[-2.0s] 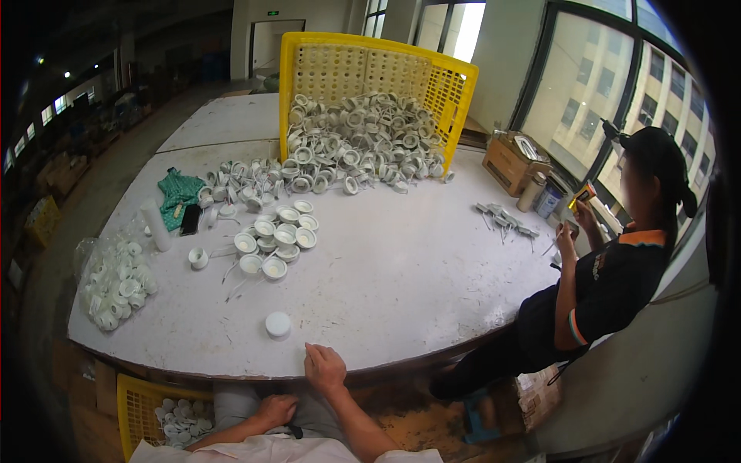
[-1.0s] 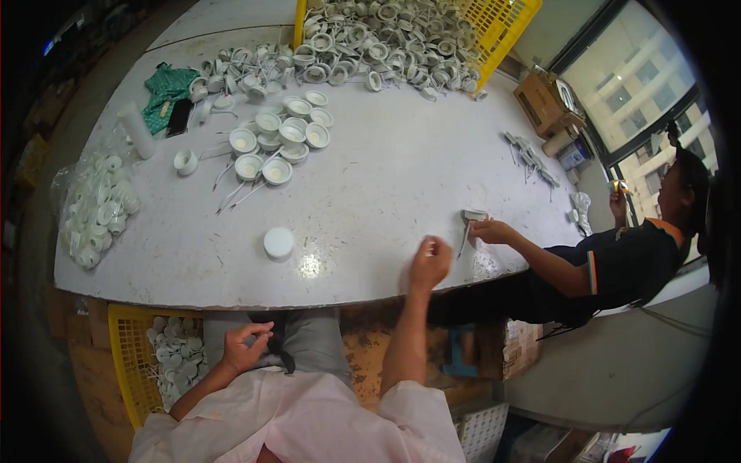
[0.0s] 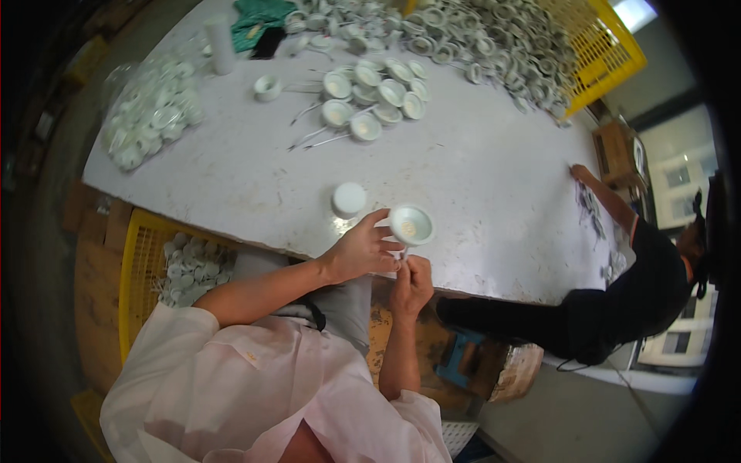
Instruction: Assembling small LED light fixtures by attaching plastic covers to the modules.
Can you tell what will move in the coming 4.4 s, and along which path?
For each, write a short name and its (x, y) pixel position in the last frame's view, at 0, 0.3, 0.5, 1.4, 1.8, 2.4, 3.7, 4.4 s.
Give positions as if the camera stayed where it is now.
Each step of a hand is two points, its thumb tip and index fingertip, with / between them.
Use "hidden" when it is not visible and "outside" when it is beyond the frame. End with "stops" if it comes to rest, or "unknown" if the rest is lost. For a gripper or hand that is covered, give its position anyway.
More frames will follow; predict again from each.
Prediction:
white round LED module with wire: (411, 225) (356, 233) (345, 232) (278, 217) (281, 227) (292, 229) (302, 233) (167, 267)
translucent white cover disc: (350, 197) (350, 197) (350, 197) (350, 197) (351, 196) (364, 210) (298, 234) (181, 269)
left hand: (394, 264)/(393, 220) (357, 262)/(354, 212) (346, 265)/(337, 208) (297, 240)/(284, 203) (301, 251)/(289, 210) (308, 253)/(299, 210) (299, 234)/(306, 212) (174, 264)/(172, 260)
right hand: (403, 265)/(403, 262) (359, 268)/(360, 263) (346, 267)/(345, 262) (364, 211)/(378, 208) (368, 194)/(373, 200) (378, 217)/(377, 215) (316, 255)/(304, 240) (373, 225)/(382, 210)

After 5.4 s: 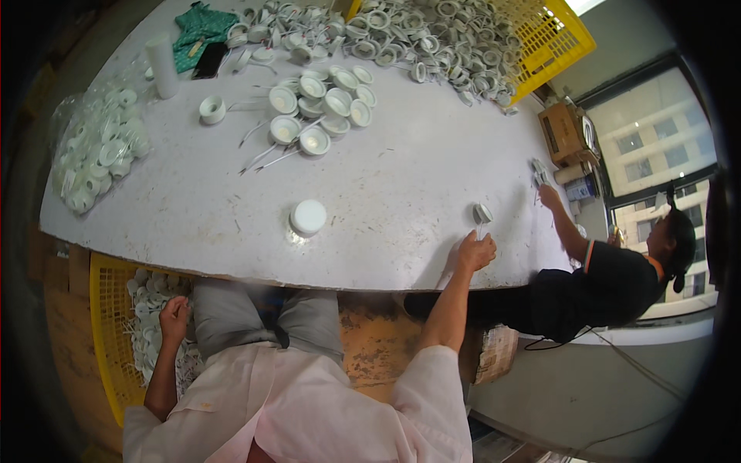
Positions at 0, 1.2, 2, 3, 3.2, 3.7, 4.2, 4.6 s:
white round LED module with wire: (482, 213) (332, 257) (274, 251) (268, 268) (267, 267) (278, 258) (284, 256) (285, 261)
translucent white cover disc: (309, 215) (309, 215) (309, 215) (325, 212) (332, 215) (355, 228) (286, 261) (283, 262)
left hand: (182, 306)/(183, 299) (339, 283)/(326, 230) (291, 271)/(269, 227) (281, 287)/(261, 248) (281, 286)/(262, 246) (291, 281)/(273, 235) (290, 272)/(285, 236) (281, 263)/(285, 238)
right hand: (473, 232)/(484, 232) (328, 277)/(329, 274) (334, 242)/(345, 227) (337, 209)/(338, 216) (343, 216)/(344, 216) (357, 234)/(357, 231) (308, 281)/(297, 269) (298, 285)/(286, 269)

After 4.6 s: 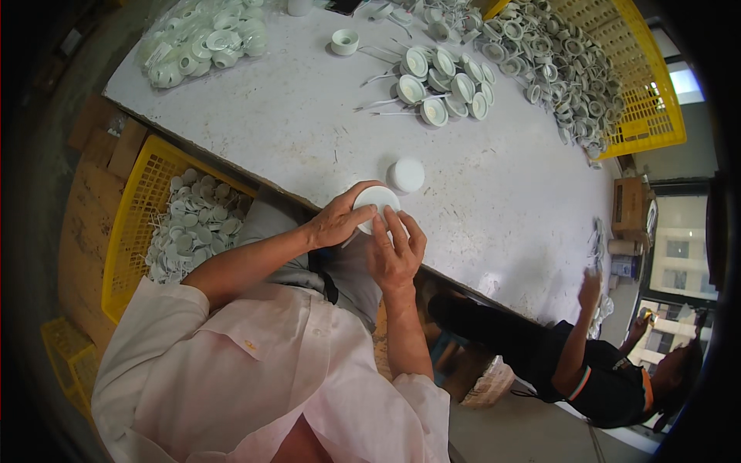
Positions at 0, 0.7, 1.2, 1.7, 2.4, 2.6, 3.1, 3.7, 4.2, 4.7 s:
white round LED module with wire: (376, 208) (284, 186) (181, 238) hidden hidden hidden hidden hidden hidden hidden
white round LED module with wire: hidden (554, 244) (544, 247) (539, 237) (385, 190) (367, 180) (349, 187) (347, 199) (351, 201) (356, 194)
translucent white cover disc: (376, 208) (286, 186) (181, 238) hidden hidden hidden hidden hidden hidden hidden
translucent white cover disc: (408, 174) (408, 174) (408, 174) (408, 174) (408, 174) (408, 174) (408, 174) (413, 171) (419, 169) (420, 196)
left hand: (372, 208)/(383, 187) (291, 195)/(290, 166) (182, 243)/(174, 230) (172, 231)/(170, 226) (394, 225)/(390, 167) (377, 216)/(370, 158) (360, 218)/(354, 173) (354, 227)/(353, 184) (358, 228)/(357, 185) (367, 223)/(369, 177)
right hand: (378, 237)/(378, 216) (439, 234)/(450, 223) (528, 262)/(531, 266) (514, 258)/(513, 259) (379, 229)/(379, 228) (359, 235)/(353, 242) (417, 177)/(432, 173) (419, 175)/(430, 170) (432, 175)/(430, 177) (422, 211)/(424, 202)

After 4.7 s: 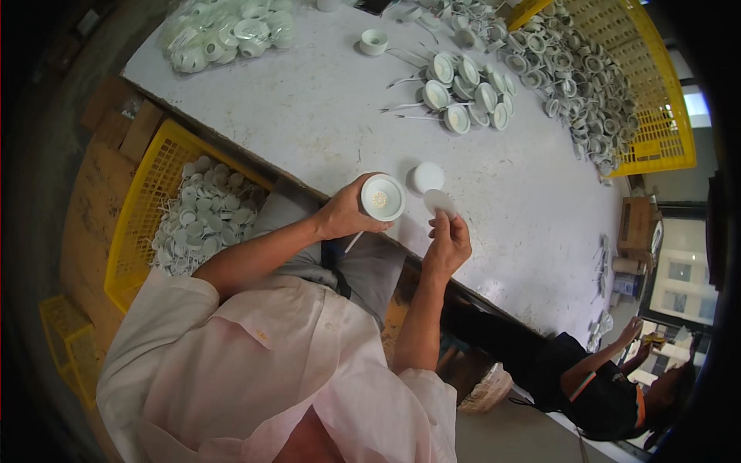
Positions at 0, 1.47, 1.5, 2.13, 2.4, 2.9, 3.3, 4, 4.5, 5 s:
white round LED module with wire: (382, 198) (309, 190) (296, 192) hidden hidden hidden hidden hidden hidden hidden
white round LED module with wire: hidden (560, 254) (560, 254) (558, 251) (541, 244) (413, 211) (387, 199) (363, 190) (357, 200) (366, 201)
translucent white cover disc: (440, 204) (298, 190) (285, 192) hidden hidden hidden hidden hidden hidden hidden
translucent white cover disc: (428, 177) (428, 177) (428, 177) (428, 177) (428, 177) (428, 177) (428, 177) (428, 177) (440, 184) (444, 199)
left hand: (386, 227)/(390, 181) (314, 200)/(312, 173) (293, 198)/(291, 172) (171, 248)/(169, 243) (188, 229)/(185, 223) (410, 249)/(414, 201) (394, 233)/(397, 179) (375, 222)/(372, 172) (371, 228)/(367, 181) (374, 230)/(376, 182)
right hand: (439, 218)/(442, 209) (410, 233)/(421, 215) (437, 233)/(448, 219) (542, 267)/(536, 269) (525, 264)/(520, 263) (405, 262)/(404, 253) (372, 252)/(365, 250) (441, 191)/(453, 188) (449, 186)/(450, 194) (453, 209)/(446, 207)

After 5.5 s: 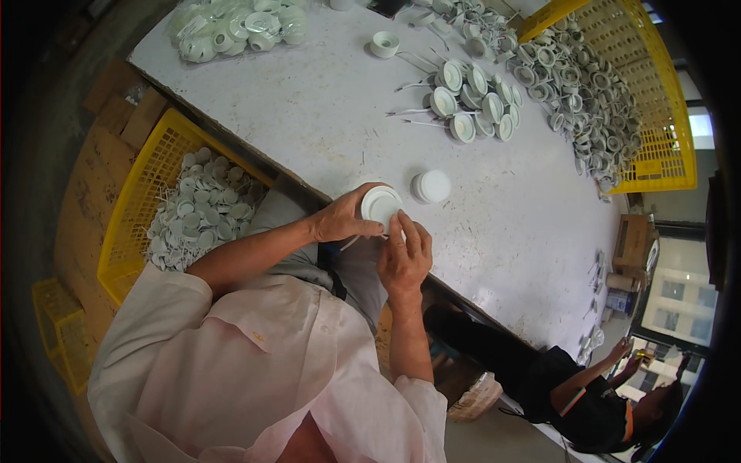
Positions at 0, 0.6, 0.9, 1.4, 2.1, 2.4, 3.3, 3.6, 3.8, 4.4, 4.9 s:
white round LED module with wire: (382, 207) (381, 209) (383, 210) (247, 176) hidden hidden hidden hidden hidden hidden hidden
white round LED module with wire: hidden hidden (561, 270) (561, 270) (555, 250) (523, 244) (417, 229) (371, 208) (368, 217) (370, 217) (380, 216)
translucent white cover disc: (386, 211) (380, 209) (382, 210) (236, 177) hidden hidden hidden hidden hidden hidden hidden
translucent white cover disc: (434, 185) (434, 185) (434, 185) (434, 185) (434, 185) (434, 185) (434, 185) (434, 185) (436, 186) (449, 198) (396, 221)
left hand: (382, 232)/(391, 188) (373, 216)/(389, 186) (374, 217)/(392, 191) (241, 180)/(240, 162) (170, 228)/(167, 216) (225, 208)/(227, 197) (413, 258)/(424, 202) (379, 239)/(380, 183) (375, 245)/(376, 191) (375, 246)/(378, 194) (382, 244)/(389, 192)
right hand: (393, 238)/(396, 218) (380, 235)/(385, 215) (384, 230)/(385, 218) (523, 260)/(531, 260) (527, 264)/(530, 266) (498, 280)/(503, 278) (403, 247)/(410, 233) (431, 218)/(438, 215) (446, 191)/(454, 192) (455, 206)/(454, 209) (407, 222)/(411, 217)

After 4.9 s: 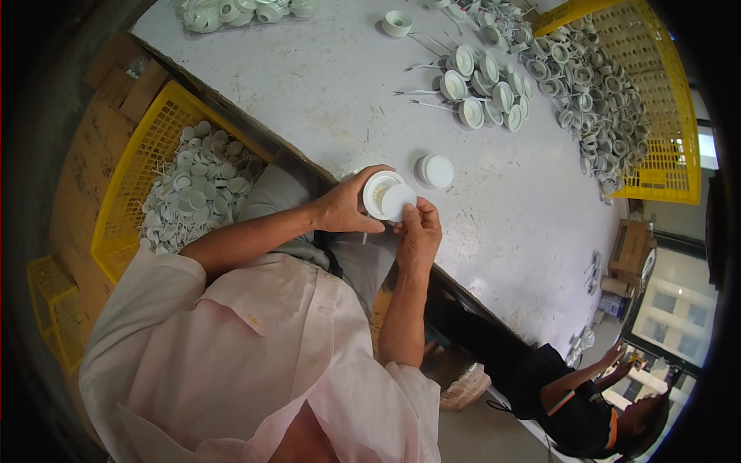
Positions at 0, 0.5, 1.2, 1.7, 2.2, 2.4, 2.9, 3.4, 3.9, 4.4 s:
white round LED module with wire: (384, 194) (381, 198) (379, 201) (381, 200) (365, 179) (245, 136) hidden hidden hidden hidden
white round LED module with wire: hidden hidden (545, 256) (545, 256) (545, 256) (545, 256) (536, 253) (490, 224) (367, 181) (359, 181)
translucent white cover disc: (398, 203) (380, 196) (377, 200) (376, 199) (343, 176) (232, 136) hidden hidden hidden hidden
left hand: (382, 225)/(393, 172) (382, 205)/(390, 176) (372, 204)/(387, 179) (376, 196)/(388, 182) (345, 169)/(354, 157) (237, 148)/(238, 121) (168, 192)/(161, 181) (311, 209)/(320, 180) (372, 215)/(374, 159) (366, 212)/(368, 161)
right hand: (409, 204)/(413, 200) (390, 200)/(399, 198) (386, 200)/(395, 208) (385, 200)/(395, 210) (428, 211)/(434, 210) (524, 256)/(530, 259) (524, 267)/(526, 268) (467, 235)/(466, 232) (414, 206)/(420, 202) (452, 177)/(453, 181)

